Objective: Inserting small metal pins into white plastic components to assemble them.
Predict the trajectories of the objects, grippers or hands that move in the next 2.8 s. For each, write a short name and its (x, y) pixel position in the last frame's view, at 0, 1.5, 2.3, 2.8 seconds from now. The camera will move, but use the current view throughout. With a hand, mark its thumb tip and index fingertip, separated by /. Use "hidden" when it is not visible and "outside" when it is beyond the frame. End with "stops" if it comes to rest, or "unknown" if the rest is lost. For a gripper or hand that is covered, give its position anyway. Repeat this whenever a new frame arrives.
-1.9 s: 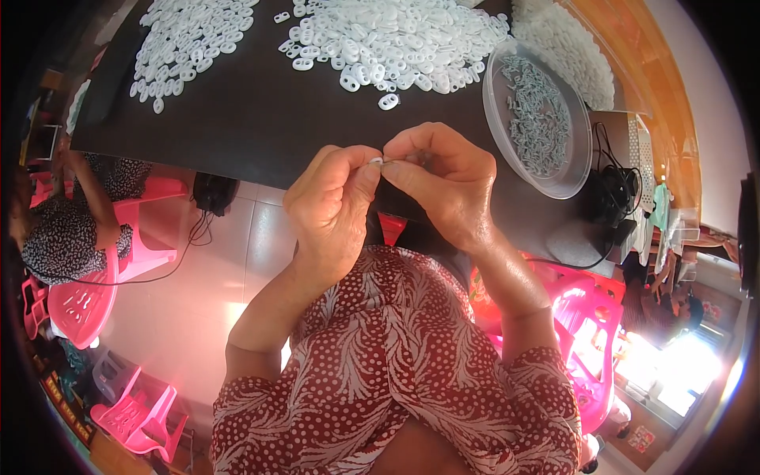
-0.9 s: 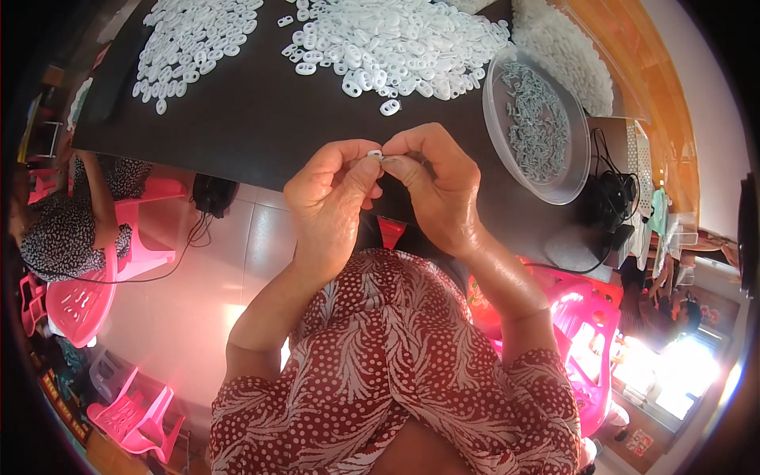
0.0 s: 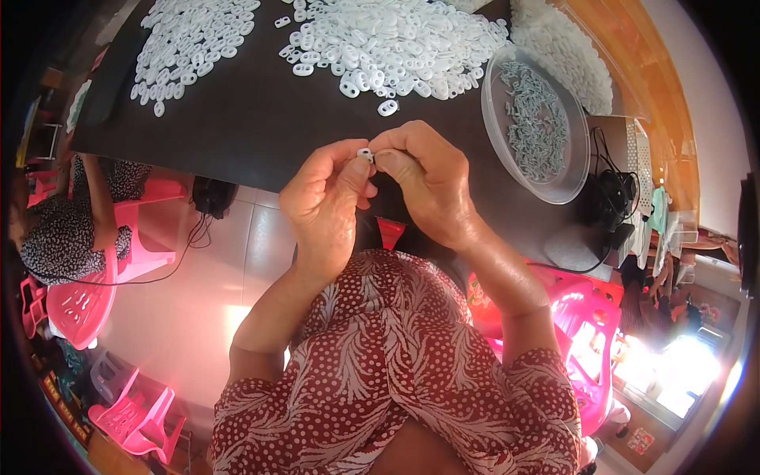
small white plastic insert: (365, 156) (375, 167) (596, 109) (679, 130)
left hand: (365, 159)/(364, 146) (373, 166)/(381, 161) (596, 110)/(597, 102) (681, 133)/(675, 124)
right hand: (384, 158)/(383, 152) (407, 170)/(404, 165) (441, 205)/(449, 200) (434, 222)/(442, 217)

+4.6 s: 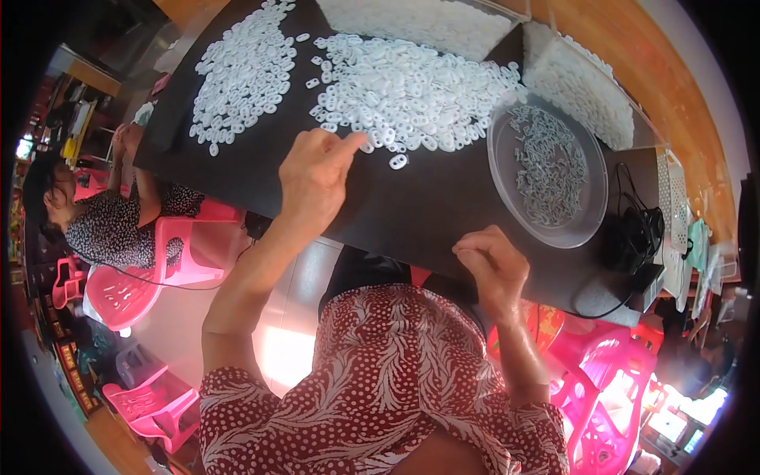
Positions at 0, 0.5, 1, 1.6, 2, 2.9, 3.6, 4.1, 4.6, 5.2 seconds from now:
small white plastic insert: hidden hidden hidden (390, 194) (437, 207) (474, 211) (434, 218) (416, 230) (388, 219) (374, 213)
small metal spring pin: hidden hidden hidden hidden hidden hidden (441, 223) (424, 231) (400, 219) (385, 214)
left hand: (343, 155)/(359, 139) (315, 111)/(311, 106) (317, 126)/(314, 117) (395, 194)/(392, 194) (439, 205)/(435, 205) (471, 213)/(475, 204) (432, 218)/(432, 212) (418, 231)/(412, 226) (386, 222)/(388, 214) (372, 215)/(376, 203)
right hand: (464, 252)/(465, 247) (464, 250)/(465, 245) (465, 249)/(465, 244) (439, 213)/(443, 205) (451, 225)/(463, 222) (495, 225)/(500, 221) (448, 230)/(450, 221) (430, 238)/(431, 233) (409, 228)/(409, 220) (411, 209)/(413, 199)

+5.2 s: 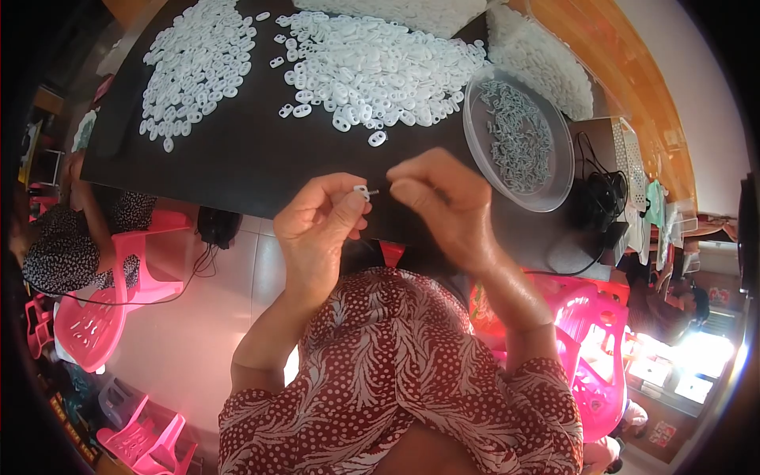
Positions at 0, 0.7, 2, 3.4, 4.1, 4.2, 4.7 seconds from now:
small white plastic insert: (361, 192) (333, 180) (363, 188) (362, 194) stops
white oval two-hole plastic shell: (378, 139) (378, 139) (386, 178) (376, 174) (370, 178) stops
small metal spring pin: (373, 192) (343, 177) (373, 183) (370, 188) stops
left hand: (360, 194)/(361, 182) (327, 182)/(330, 164) (360, 190)/(360, 176) (360, 201)/(358, 183) stops
right hand: (399, 185)/(401, 175) (395, 153)/(389, 142) (397, 174)/(394, 172) (388, 168)/(384, 169) (380, 172)/(380, 170) (380, 174)/(381, 170) (387, 181)/(385, 172)

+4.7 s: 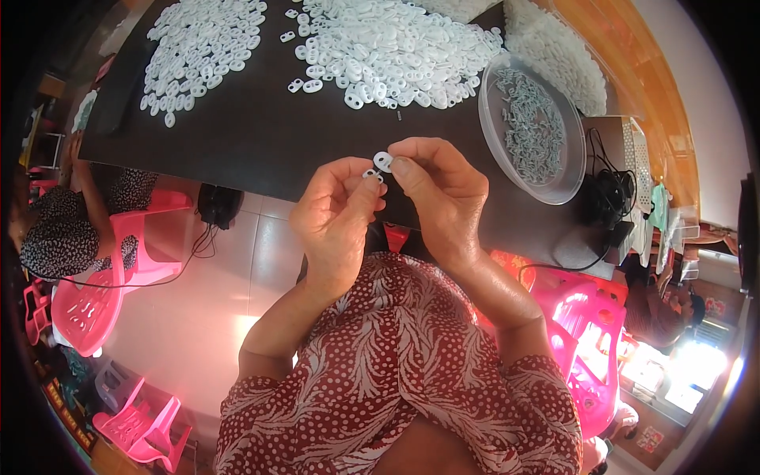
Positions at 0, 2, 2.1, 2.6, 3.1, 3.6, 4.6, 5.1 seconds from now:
small white plastic insert: (373, 177) (381, 190) (381, 190) (379, 188) (389, 191) (393, 197) (397, 206) (399, 202)
white oval two-hole plastic shell: (384, 162) (386, 179) (385, 179) (385, 178) (394, 180) (397, 185) (400, 194) (402, 190)
left hand: (374, 180)/(370, 165) (383, 192)/(379, 162) (384, 191)/(379, 161) (380, 192)/(380, 161) (381, 191)/(382, 160) (386, 199)/(385, 166) (392, 207)/(389, 175) (394, 205)/(391, 181)
right hand: (401, 161)/(399, 152) (399, 178)/(395, 169) (399, 178)/(395, 169) (393, 204)/(395, 173) (396, 203)/(405, 170) (396, 210)/(405, 173) (391, 219)/(409, 177) (391, 212)/(413, 175)

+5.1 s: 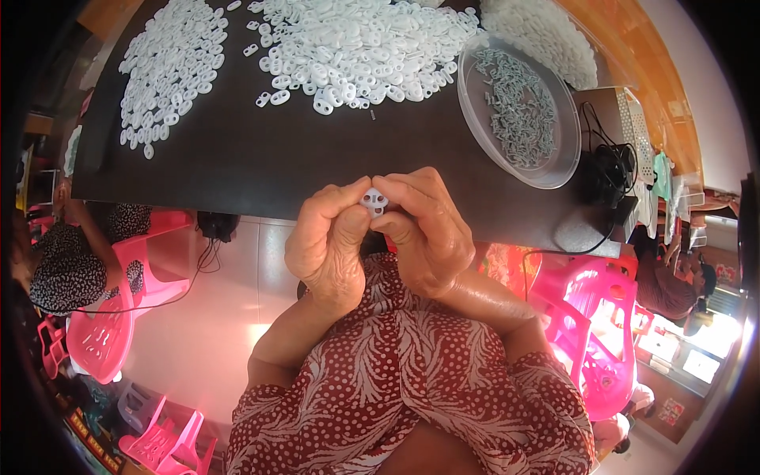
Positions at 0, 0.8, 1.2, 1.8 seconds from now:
left hand: (368, 214)/(365, 188) (354, 207)/(356, 177) (356, 209)/(356, 175) (358, 217)/(354, 179)

